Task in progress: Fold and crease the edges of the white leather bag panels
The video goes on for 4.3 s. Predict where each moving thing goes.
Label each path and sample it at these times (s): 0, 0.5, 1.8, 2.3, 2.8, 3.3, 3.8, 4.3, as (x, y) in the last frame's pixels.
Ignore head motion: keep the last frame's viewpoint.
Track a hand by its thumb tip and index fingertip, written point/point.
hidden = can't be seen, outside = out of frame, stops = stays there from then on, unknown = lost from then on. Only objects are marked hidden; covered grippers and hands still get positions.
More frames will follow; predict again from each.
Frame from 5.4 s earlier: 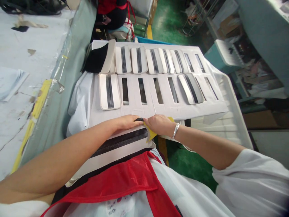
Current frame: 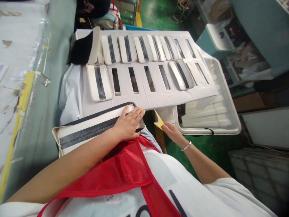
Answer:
yellow forked creasing tool: (160, 123) (152, 126) hidden hidden (140, 129) (155, 125) (152, 123) (152, 124)
left hand: (140, 131)/(145, 112) (138, 131)/(135, 112) (141, 129)/(145, 116) (144, 127)/(145, 114) (141, 126)/(142, 112) (141, 126)/(141, 109) (137, 123)/(139, 108) (138, 126)/(138, 109)
right hand: (160, 123)/(161, 129) (149, 131)/(149, 128) unknown

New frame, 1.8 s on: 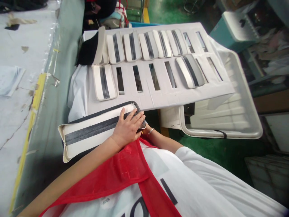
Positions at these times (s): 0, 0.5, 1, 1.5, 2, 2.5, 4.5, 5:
yellow forked creasing tool: hidden hidden (142, 129) (156, 125) (153, 124) (153, 124) (151, 128) (148, 127)
left hand: (141, 129)/(146, 116) (144, 128)/(146, 114) (142, 126)/(143, 111) (141, 126)/(141, 108) (137, 123)/(139, 107) (138, 126)/(137, 109) unknown

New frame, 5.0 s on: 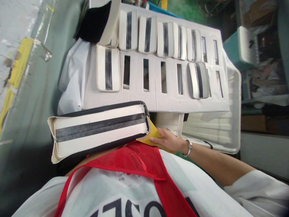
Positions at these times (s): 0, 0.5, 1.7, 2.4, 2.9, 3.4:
yellow forked creasing tool: (154, 136) (155, 141) (159, 128) (164, 123) (164, 116) (162, 112)
right hand: (149, 140)/(149, 139) (150, 143)/(148, 144) (151, 134)/(154, 133) (158, 130)/(164, 130) (151, 116)/(146, 118) (150, 115)/(148, 107)

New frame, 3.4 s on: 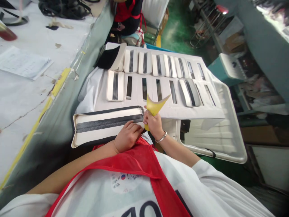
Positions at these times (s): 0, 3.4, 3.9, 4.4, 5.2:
yellow forked creasing tool: (154, 108) (81, 103) (84, 104) (88, 106) (87, 104)
left hand: (141, 134)/(144, 130) (66, 119)/(84, 119) (70, 119)/(85, 120) (71, 121)/(85, 121) (75, 118)/(85, 117)
right hand: (145, 110)/(144, 107) (63, 116)/(79, 113) (66, 115)/(82, 114) (67, 114)/(83, 114) (70, 115)/(84, 114)

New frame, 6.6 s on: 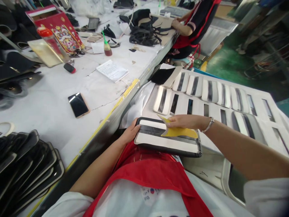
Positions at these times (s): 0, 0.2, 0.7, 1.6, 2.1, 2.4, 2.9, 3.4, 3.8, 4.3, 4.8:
yellow forked creasing tool: (177, 130) (173, 151) (166, 158) (158, 140) (172, 147) (154, 170) (131, 160) (129, 159) (131, 157) (132, 154) (137, 150)
black-edged white leather bag panel with zipper: (168, 136) (166, 137) (169, 141) (170, 141) (169, 141) (170, 141) (170, 140) (168, 138) (169, 138) (169, 136) (170, 133)
left hand: (140, 124)/(141, 118) (137, 126)/(140, 121) (138, 142)/(130, 148) (140, 136)/(133, 147) (139, 134)/(134, 140) (140, 135)/(137, 137) (132, 130)/(134, 140) (126, 134)/(135, 133) (128, 131)/(142, 134) (131, 131)/(142, 132) (135, 129)/(144, 131)
right hand: (164, 125)/(166, 130) (164, 143)/(160, 143) (155, 149)/(154, 150) (150, 144)/(150, 139) (160, 148)/(159, 146) (146, 163)/(145, 169) (130, 155)/(130, 163) (127, 154)/(128, 162) (129, 154)/(129, 159) (130, 153)/(129, 157) (135, 151)/(130, 148)

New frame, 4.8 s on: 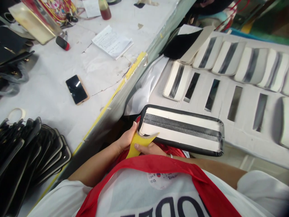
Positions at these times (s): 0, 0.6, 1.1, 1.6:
black-edged white leather bag panel with zipper: (182, 128) (182, 128) (184, 134) (184, 133)
left hand: (137, 121)/(148, 123) (139, 119)/(151, 131) (155, 126)/(161, 113) (166, 127)/(173, 114)

